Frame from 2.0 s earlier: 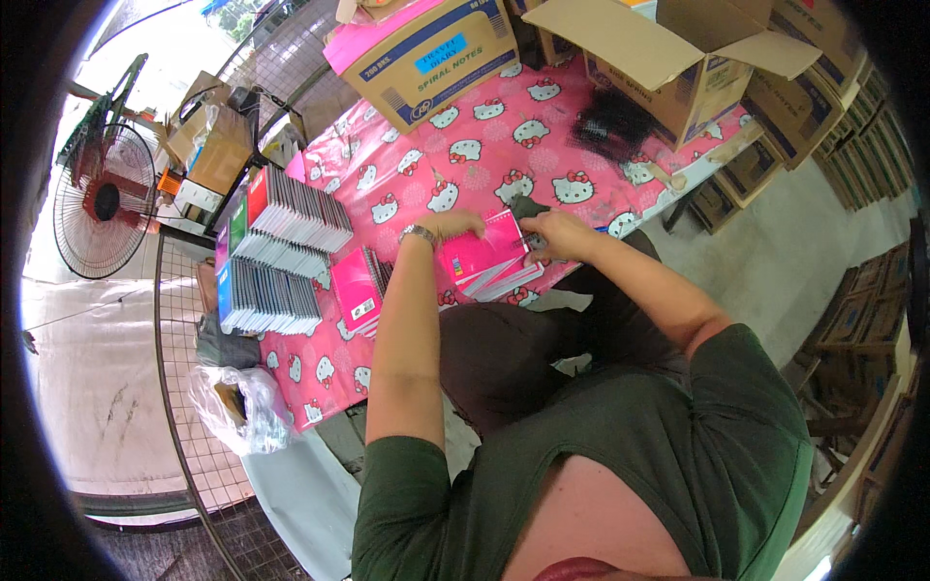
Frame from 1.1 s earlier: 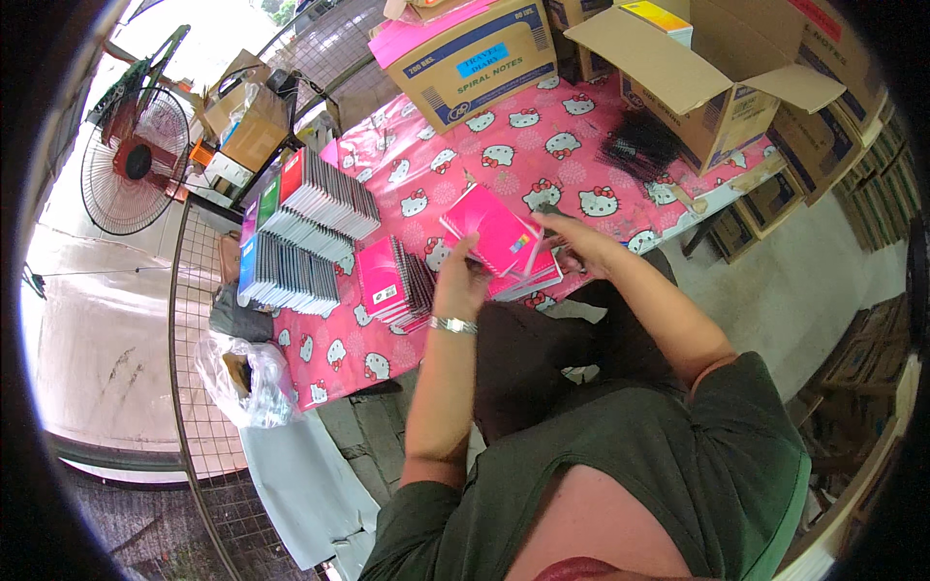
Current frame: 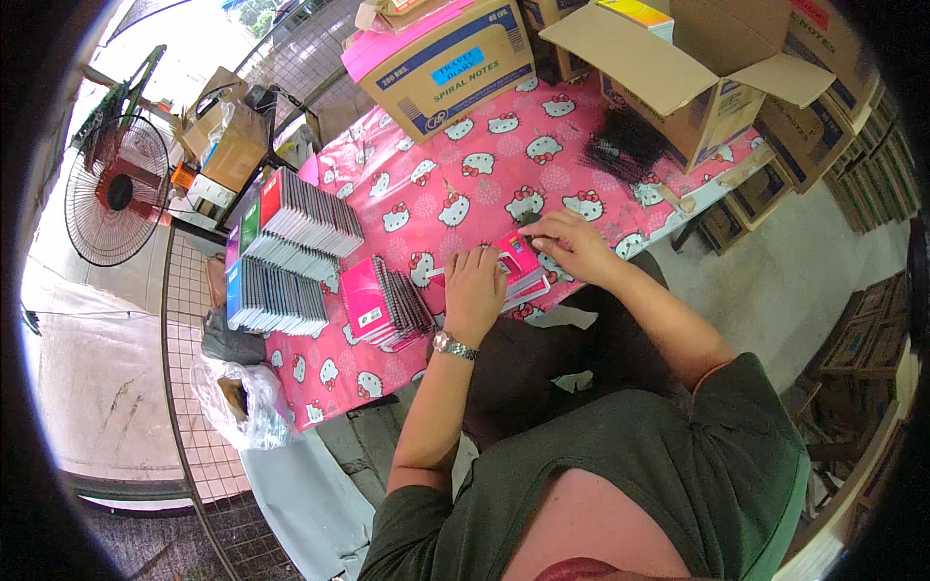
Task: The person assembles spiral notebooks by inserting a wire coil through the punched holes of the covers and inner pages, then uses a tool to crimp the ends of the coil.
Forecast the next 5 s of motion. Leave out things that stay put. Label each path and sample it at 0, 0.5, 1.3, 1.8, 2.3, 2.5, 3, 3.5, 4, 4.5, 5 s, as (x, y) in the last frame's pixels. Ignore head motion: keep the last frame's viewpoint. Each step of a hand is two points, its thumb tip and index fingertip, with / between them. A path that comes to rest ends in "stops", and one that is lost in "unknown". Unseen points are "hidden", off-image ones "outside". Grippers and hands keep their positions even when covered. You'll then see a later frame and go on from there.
dark green rubber pad: (530, 221) (530, 221) (530, 221) (533, 225) (535, 228) (535, 229) (523, 199) (519, 229) stops
black wire coil: (535, 240) (520, 252) (522, 257) (524, 258) (523, 260) (537, 267) (530, 260) (517, 252) stops
left hand: (499, 269)/(496, 250) (503, 271)/(497, 258) (505, 268)/(496, 250) (507, 269)/(499, 258) (505, 272)/(498, 257) (509, 280)/(502, 268) (504, 276)/(498, 262) (507, 261)/(487, 251) stops
right hand: (539, 245)/(527, 234) (524, 257)/(510, 251) (523, 256)/(514, 250) (529, 266)/(513, 255) (517, 254)/(510, 244) (534, 231)/(538, 231) (518, 219)/(518, 201) (512, 233)/(499, 238) (519, 235)/(503, 242) (510, 235)/(496, 241) (508, 236)/(498, 242)

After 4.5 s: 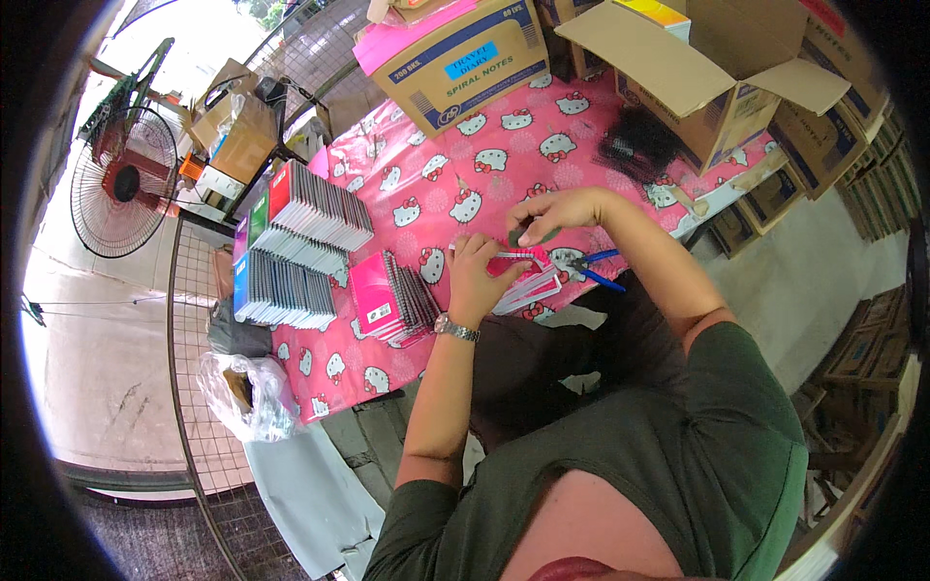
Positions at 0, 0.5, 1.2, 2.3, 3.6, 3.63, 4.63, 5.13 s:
pink notebook: (497, 261) (498, 258) (505, 253) (500, 258) (506, 266) (508, 265) (505, 251) (499, 241)
dark green rubber pad: (529, 234) (533, 229) (542, 197) (578, 227) (515, 239) (519, 237) (564, 207) (564, 207)
blue-handled pliers: (594, 267) (594, 267) (594, 267) (594, 267) (594, 267) (594, 267) (585, 273) (487, 284)
black wire coil: (529, 254) (533, 252) (559, 235) (530, 244) (516, 257) (518, 256) (494, 225) (490, 230)
left hand: (524, 266)/(503, 253) (522, 260)/(499, 247) (504, 255)/(484, 244) (505, 259)/(482, 248) (495, 266)/(481, 251) (495, 264)/(481, 250) (468, 247)/(465, 249) (468, 255)/(465, 245)
right hand: (522, 234)/(507, 239) (519, 234)/(509, 240) (525, 202)/(532, 194) (581, 243)/(573, 209) (493, 232)/(497, 242) (492, 236)/(499, 240) (592, 282)/(587, 249) (500, 294)/(495, 252)

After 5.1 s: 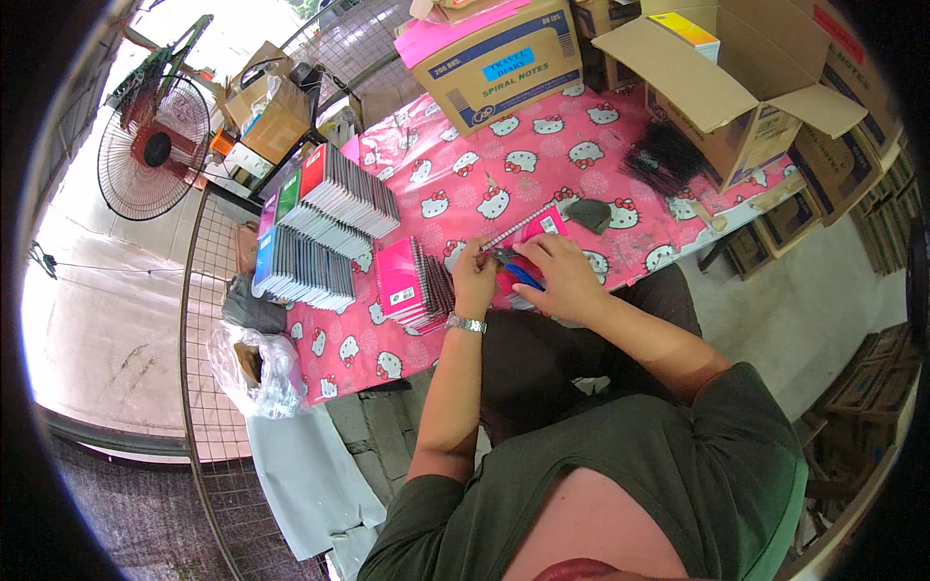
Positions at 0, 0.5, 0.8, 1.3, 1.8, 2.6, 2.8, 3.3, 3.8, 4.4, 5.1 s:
pink notebook: (526, 237) (461, 232) (393, 273) stops
dark green rubber pad: (589, 215) (589, 215) (589, 215) (589, 215) (589, 215) (589, 215) (589, 215) (579, 212) (564, 210) (573, 235) (566, 224)
blue-handled pliers: (517, 269) (525, 261) (599, 261) (622, 260) stops
black wire coil: (519, 225) (445, 230) (413, 269) stops
black wire coil: hidden hidden hidden hidden (645, 167) (561, 244) (566, 243) (571, 259) (561, 256) stops
left hand: (494, 250)/(492, 239) (437, 257)/(431, 249) (382, 296)/(367, 295) (545, 286)/(544, 270) (538, 250)/(534, 236) (538, 256)/(532, 246) (545, 255)/(538, 241) (548, 261)/(544, 248) (541, 265)/(530, 248) (544, 262)/(528, 247) (544, 258)/(528, 242)
right hand: (522, 288)/(522, 247) (539, 273)/(537, 244) (603, 269)/(606, 246) (647, 181)/(649, 174) (634, 167)/(625, 155) (564, 244)/(554, 243) (562, 244)/(551, 230) (583, 224)/(571, 208) (574, 238)/(559, 216) (581, 225)/(551, 231) (556, 241)/(550, 235)

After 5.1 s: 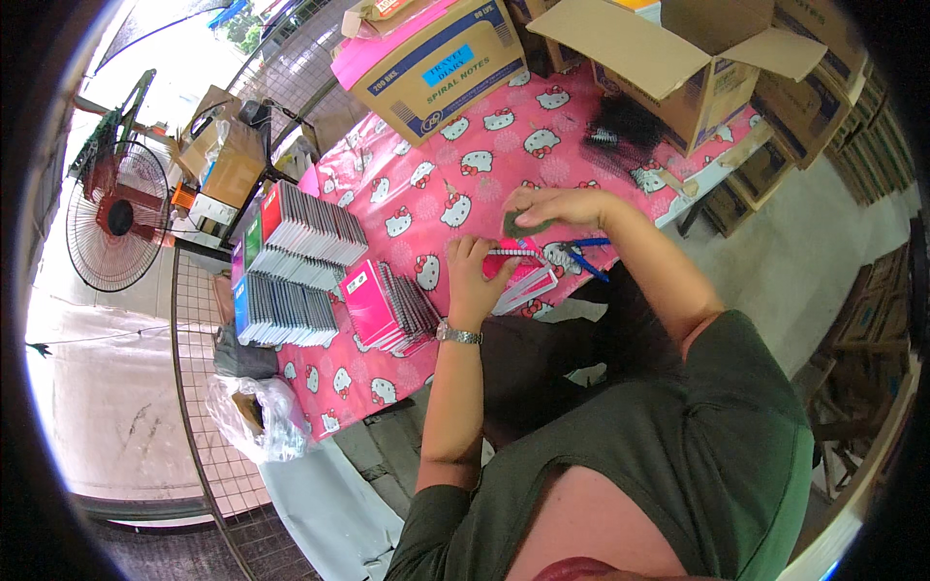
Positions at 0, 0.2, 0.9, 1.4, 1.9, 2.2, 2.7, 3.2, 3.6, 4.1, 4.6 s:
pink notebook: (497, 261) (496, 262) (507, 262) (505, 257) (501, 249) (496, 245) (492, 241) (364, 305) stops
pink notebook: hidden hidden hidden hidden hidden hidden hidden (499, 268) (506, 260) (485, 255) (487, 256)
dark green rubber pad: (523, 225) (516, 229) (501, 230) (497, 213) (527, 213) stops
blue-handled pliers: (583, 254) (583, 254) (583, 254) (583, 254) (572, 265) (494, 284) (494, 295) (574, 255) (585, 260) stops
black wire coil: (523, 253) (521, 255) (515, 248) (499, 245) (492, 229) (486, 226) (483, 227) (380, 301) (386, 292) stops
left hand: (513, 259)/(493, 246) (511, 260)/(490, 246) (495, 258)/(480, 247) (486, 257)/(470, 252) (469, 248)/(463, 241) (465, 251)/(463, 247) (458, 261)/(458, 251) (356, 270)/(350, 253) (525, 284)/(523, 266) (504, 253)/(496, 241) (521, 252)/(514, 235)
right hand: (520, 241)/(515, 235) (513, 224)/(502, 238) (493, 233)/(484, 238) (497, 228)/(500, 216) (581, 267)/(578, 234) (515, 288)/(507, 247) (490, 288)/(479, 269) (576, 245)/(576, 222) (584, 197)/(581, 184) (536, 238)/(525, 229) (534, 242)/(517, 220)

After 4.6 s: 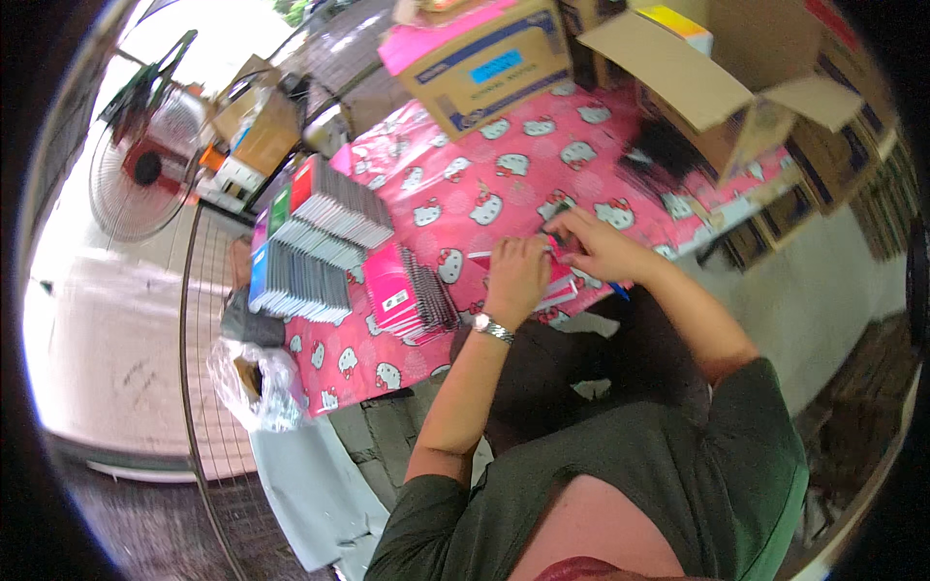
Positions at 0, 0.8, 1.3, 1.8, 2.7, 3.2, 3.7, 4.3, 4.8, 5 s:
pink notebook: (511, 257) (520, 252) (541, 260) (543, 268) (534, 274) (527, 269) (530, 254) (532, 247) (527, 246) (525, 246)
dark green rubber pad: (558, 218) (560, 205) (553, 247) (555, 242) (530, 249) (539, 214) (592, 216) stops
blue-handled pliers: (618, 288) (618, 288) (618, 288) (618, 288) (618, 288) (618, 288) hidden hidden (530, 280) (518, 283)
black wire coil: (561, 250) (557, 254) (568, 263) (559, 268) (541, 263) (533, 259) (520, 230) (524, 226) (521, 233) (518, 234)
left hand: (547, 258)/(542, 241) (550, 260)/(533, 244) (564, 270)/(543, 248) (550, 270)/(530, 245) (519, 276)/(511, 264) (512, 265)/(503, 254) (495, 251)/(491, 247) (495, 250)/(491, 248) (492, 258)/(492, 247) (491, 264)/(491, 248)
right hand: (561, 251)/(548, 226) (578, 215)/(560, 205) (590, 234)/(561, 232) (568, 234)/(549, 234) (546, 247)/(535, 246) (553, 230)/(551, 215) (572, 250)/(578, 218) (585, 246)/(593, 217) (524, 286)/(524, 252) (515, 287)/(514, 257)

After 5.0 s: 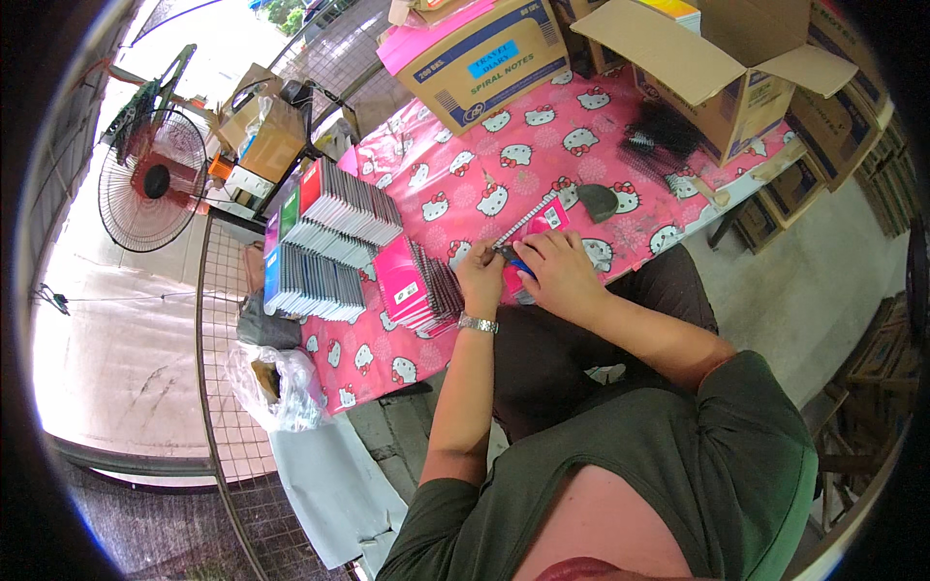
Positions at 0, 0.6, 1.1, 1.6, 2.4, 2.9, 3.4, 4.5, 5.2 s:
pink notebook: (532, 232) (396, 275) (403, 271) stops
pink notebook: hidden (537, 258) (536, 254) (526, 245) (527, 249) (520, 252) (518, 252) (514, 255) (526, 262)
dark green rubber pad: (597, 202) (597, 202) (597, 202) (597, 202) (597, 202) (597, 202) (597, 202) (590, 217) (563, 230)
blue-handled pliers: (516, 260) (600, 244) (645, 239) stops
black wire coil: (525, 221) (417, 270) stops
black wire coil: hidden hidden hidden hidden (648, 142) (560, 231) (558, 239) (562, 252) (555, 255)
left hand: (501, 253)/(500, 237) (380, 302)/(367, 301) (551, 281)/(547, 264) (533, 247)/(530, 230) (543, 246)/(535, 233) (545, 254)/(537, 244) (543, 252)/(533, 242) (541, 254)/(534, 241) (544, 260)/(530, 245)
right hand: (524, 274)/(522, 244) (605, 253)/(607, 236) (641, 170)/(638, 163) (637, 185)/(633, 169) (648, 155)/(638, 141) (562, 237)/(535, 199) (566, 238)/(542, 230) (599, 228)/(587, 212) (570, 232)/(540, 234)

